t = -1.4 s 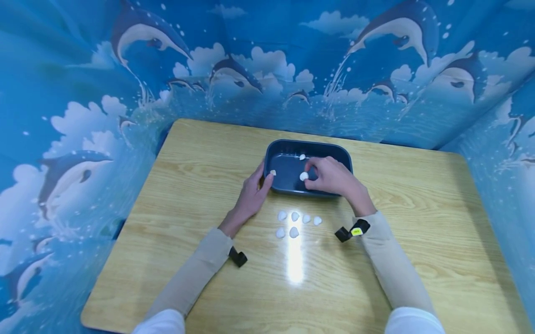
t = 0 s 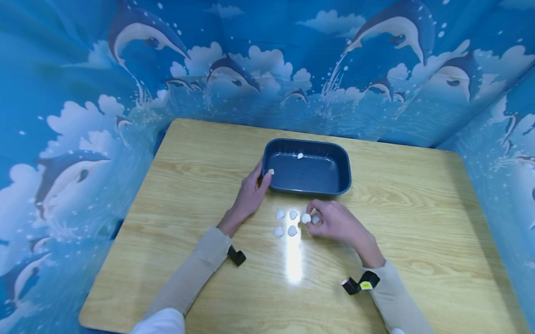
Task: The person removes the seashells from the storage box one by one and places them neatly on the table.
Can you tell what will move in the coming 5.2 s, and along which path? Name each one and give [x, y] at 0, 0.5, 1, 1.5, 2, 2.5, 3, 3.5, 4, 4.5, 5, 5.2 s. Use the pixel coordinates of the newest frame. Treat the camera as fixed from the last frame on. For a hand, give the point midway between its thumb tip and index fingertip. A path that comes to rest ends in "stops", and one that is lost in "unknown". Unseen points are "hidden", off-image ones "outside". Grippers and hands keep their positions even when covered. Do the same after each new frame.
round white seashell: [306, 218] [306, 229] stops
small cream seashell: [271, 172] [271, 172] [271, 172] [271, 172] [271, 172] [271, 172] [271, 172] [274, 173] [277, 175] [279, 176] [281, 178] [282, 179]
right hand: [308, 221] [306, 232] [306, 234] [304, 228] [302, 198] [289, 178] [271, 172] [272, 174] [279, 172] [276, 176] [279, 179] [280, 178]

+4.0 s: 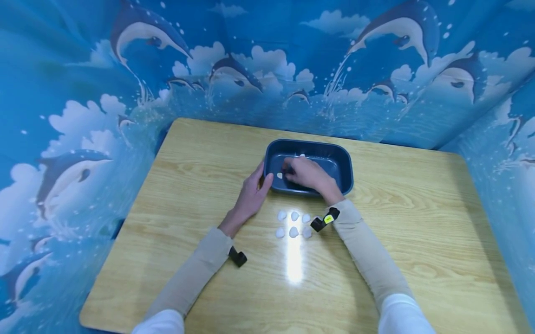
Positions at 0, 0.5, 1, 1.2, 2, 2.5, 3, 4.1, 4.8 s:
small cream seashell: [279, 175] [280, 176] [283, 179] [283, 179] [290, 181] [299, 180] [309, 179] [328, 216] [329, 221]
right hand: [281, 173] [278, 177] [281, 180] [282, 179] [288, 182] [299, 180] [310, 181] [329, 218] [330, 223]

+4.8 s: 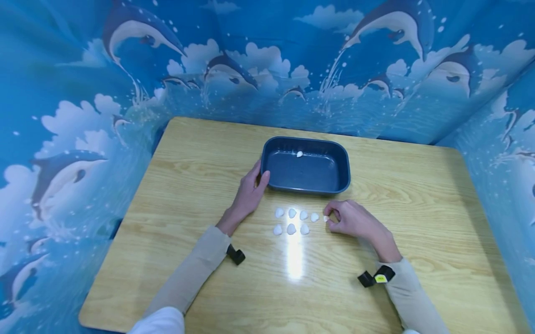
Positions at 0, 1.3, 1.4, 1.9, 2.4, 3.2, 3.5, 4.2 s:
small white seashell: [299, 154] [299, 154] [299, 154] [298, 154] [302, 157] [303, 168] stops
right hand: [327, 220] [309, 175] [307, 172] [301, 158] [300, 159] [303, 167] stops

